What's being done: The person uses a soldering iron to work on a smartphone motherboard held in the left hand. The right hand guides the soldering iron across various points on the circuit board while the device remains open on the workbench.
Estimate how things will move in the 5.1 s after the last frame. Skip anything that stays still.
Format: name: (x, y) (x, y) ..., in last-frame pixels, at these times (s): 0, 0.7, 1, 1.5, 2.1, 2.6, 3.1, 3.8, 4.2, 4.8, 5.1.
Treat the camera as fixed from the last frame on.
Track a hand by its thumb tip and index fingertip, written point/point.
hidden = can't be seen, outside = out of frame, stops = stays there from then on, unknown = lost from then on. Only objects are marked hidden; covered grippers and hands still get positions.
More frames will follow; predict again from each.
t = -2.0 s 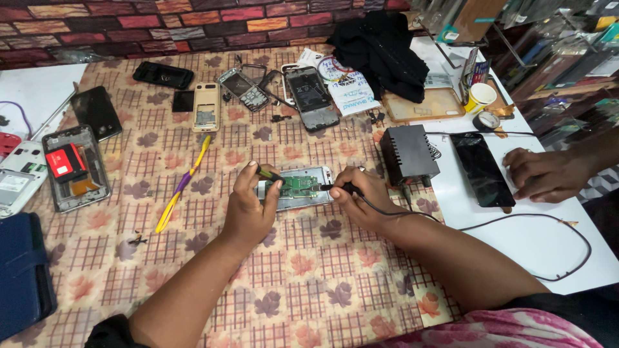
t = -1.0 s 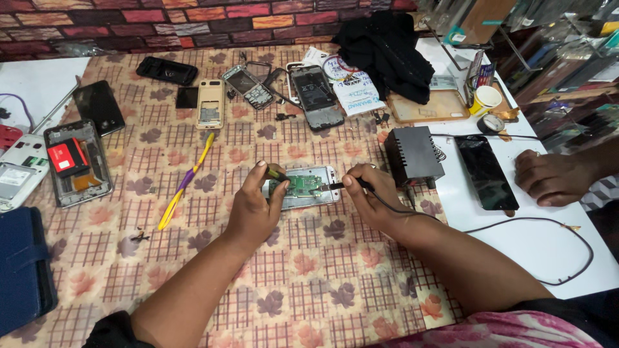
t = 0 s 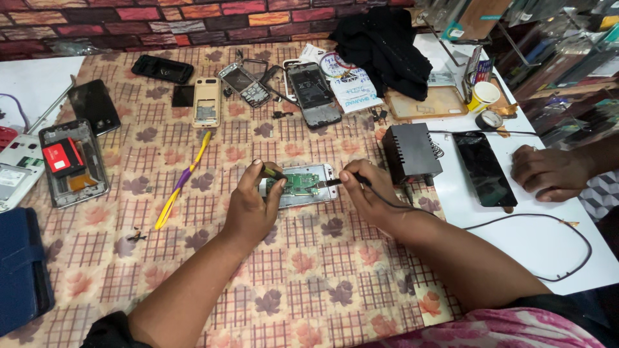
black corded soldering iron: (352, 178) (354, 172) (357, 168) (352, 179) (356, 174) (349, 184) (354, 177) (337, 197) (347, 187) (353, 178) (351, 180)
right hand: (344, 175)/(347, 174) (346, 166)/(349, 170) (351, 160)/(350, 167) (342, 175)/(343, 176) (348, 170)/(350, 171) (339, 182)/(343, 180) (345, 174)/(349, 174) (330, 201)/(337, 200) (335, 187)/(342, 184) (344, 175)/(348, 175) (342, 178)/(346, 179)

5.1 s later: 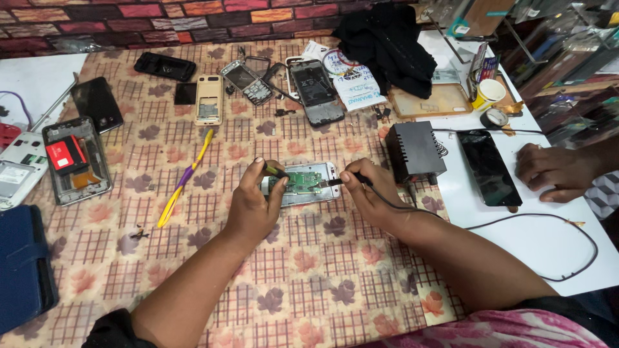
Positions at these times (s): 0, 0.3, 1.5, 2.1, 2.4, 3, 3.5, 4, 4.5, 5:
black corded soldering iron: (353, 178) (338, 196) (356, 172) (355, 172) (354, 175) (354, 174) (353, 175) (349, 180) (352, 177) (353, 176)
left hand: (284, 181)/(267, 159) (283, 181)/(266, 159) (284, 180)/(273, 166) (284, 180)/(274, 166) (284, 180)/(275, 167) (284, 180)/(273, 164) (284, 181)/(274, 166) (283, 180)/(276, 168) (284, 180)/(276, 168) (283, 181)/(272, 164)
right hand: (345, 176)/(348, 176) (330, 201)/(340, 201) (348, 167)/(351, 171) (348, 169)/(351, 171) (345, 173)/(349, 173) (346, 172)/(349, 172) (347, 172)/(350, 172) (340, 180)/(346, 178) (344, 175)/(347, 174) (345, 174)/(349, 173)

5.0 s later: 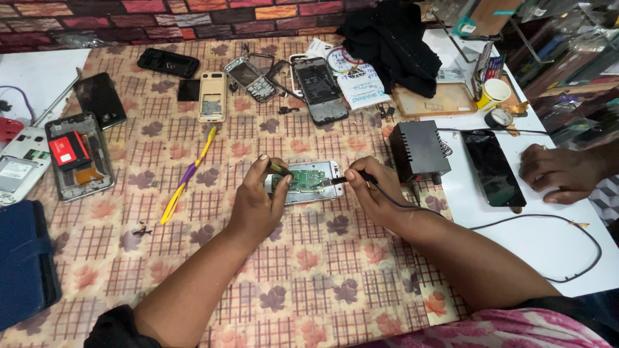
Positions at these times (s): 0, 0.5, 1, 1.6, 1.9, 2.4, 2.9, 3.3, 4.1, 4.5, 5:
black corded soldering iron: (358, 175) (358, 176) (340, 196) (358, 171) stops
right hand: (350, 174)/(354, 172) (349, 175)/(353, 174) (332, 201)/(341, 201) (348, 166)/(353, 169) (352, 167)/(355, 170) stops

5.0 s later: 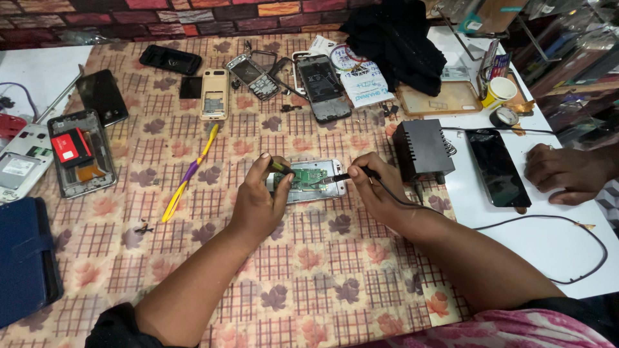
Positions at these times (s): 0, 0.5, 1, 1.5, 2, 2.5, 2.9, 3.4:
black corded soldering iron: (361, 172) (359, 173) (355, 177) (357, 175) (357, 174) (354, 179) (354, 178) (346, 189)
left hand: (290, 178)/(279, 161) (290, 178)/(280, 163) (288, 178)/(278, 161) (287, 179)/(267, 155) stops
right hand: (352, 170)/(355, 171) (351, 171)/(355, 171) (347, 175)/(352, 174) (347, 174)/(352, 173) (348, 172)/(352, 172) (344, 179)/(350, 177) (345, 178)/(351, 175) (337, 190)/(344, 189)

